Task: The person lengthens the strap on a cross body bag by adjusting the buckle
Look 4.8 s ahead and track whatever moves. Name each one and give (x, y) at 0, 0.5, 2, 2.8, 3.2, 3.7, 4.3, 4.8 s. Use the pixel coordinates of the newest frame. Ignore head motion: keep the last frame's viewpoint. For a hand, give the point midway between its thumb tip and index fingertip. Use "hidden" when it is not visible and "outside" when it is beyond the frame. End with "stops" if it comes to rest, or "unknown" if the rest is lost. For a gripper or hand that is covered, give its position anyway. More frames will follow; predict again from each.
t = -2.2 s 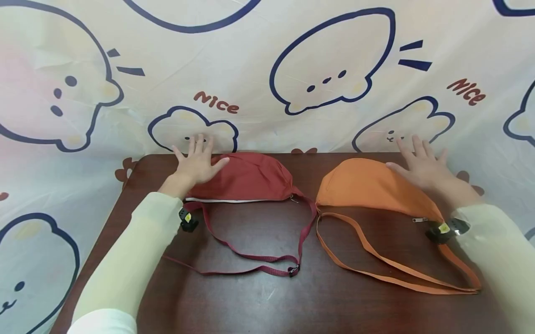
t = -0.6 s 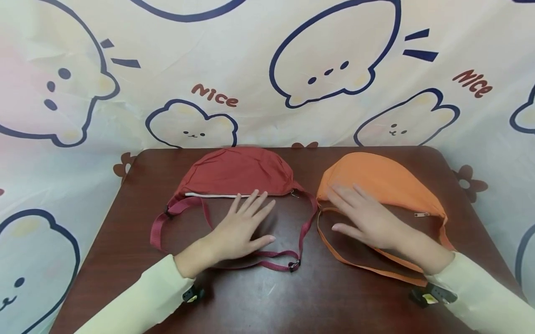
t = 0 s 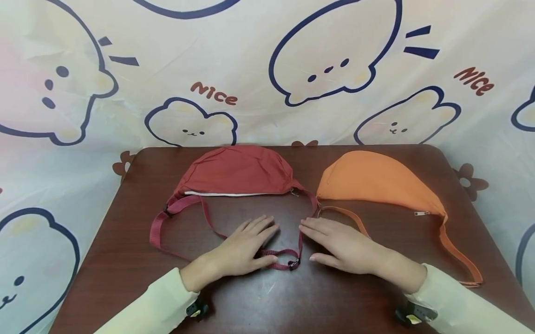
left hand: (273, 242) (273, 252) (266, 234) (260, 214) (264, 211) (258, 211) (260, 209) (269, 208)
right hand: (300, 243) (291, 257) (279, 239) (279, 212) (275, 205) stops

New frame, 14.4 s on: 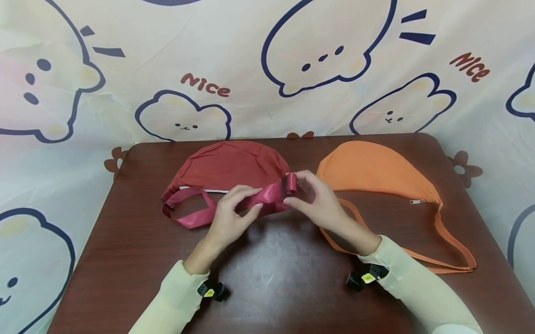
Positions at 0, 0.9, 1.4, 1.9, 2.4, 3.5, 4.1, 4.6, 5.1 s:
left hand: (258, 199) (267, 199) (267, 197) (269, 198) (269, 197) (262, 198) (267, 197) stops
right hand: (280, 192) (276, 194) (276, 194) (274, 196) (277, 197) (277, 198) (277, 196) (274, 200) (273, 201)

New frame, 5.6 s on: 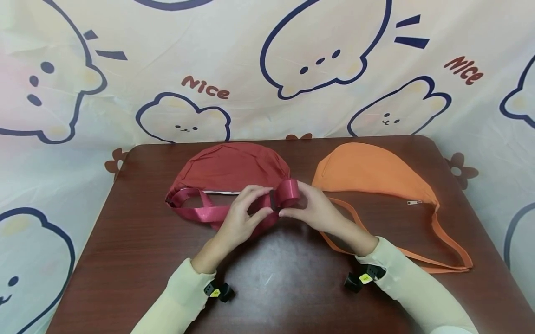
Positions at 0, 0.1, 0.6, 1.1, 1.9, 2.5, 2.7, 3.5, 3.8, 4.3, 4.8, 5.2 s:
left hand: (268, 200) (268, 201) (268, 202) (270, 205) (260, 203) (249, 204) (252, 203) (243, 206) (236, 206) stops
right hand: (274, 201) (273, 201) (276, 201) (271, 202) (282, 199) (282, 195) (271, 197) (274, 201) (278, 201) (279, 205) (271, 192) (259, 204)

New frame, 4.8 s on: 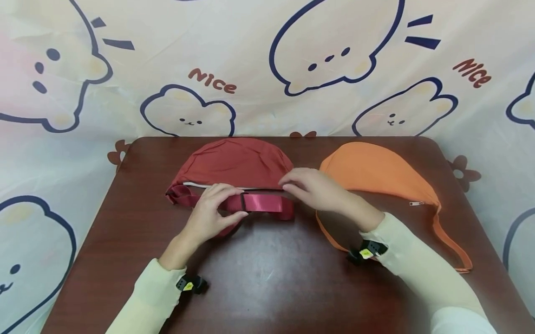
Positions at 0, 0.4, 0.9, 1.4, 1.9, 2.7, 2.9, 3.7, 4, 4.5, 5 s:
left hand: (240, 204) (240, 204) (241, 206) (242, 208) (237, 205) (205, 204) (193, 202) (159, 198) (156, 198) (168, 198) (209, 193)
right hand: (276, 189) (263, 200) (270, 196) (266, 195) (273, 192) (291, 185) (295, 181) (304, 175) (304, 175) (290, 193) (257, 196)

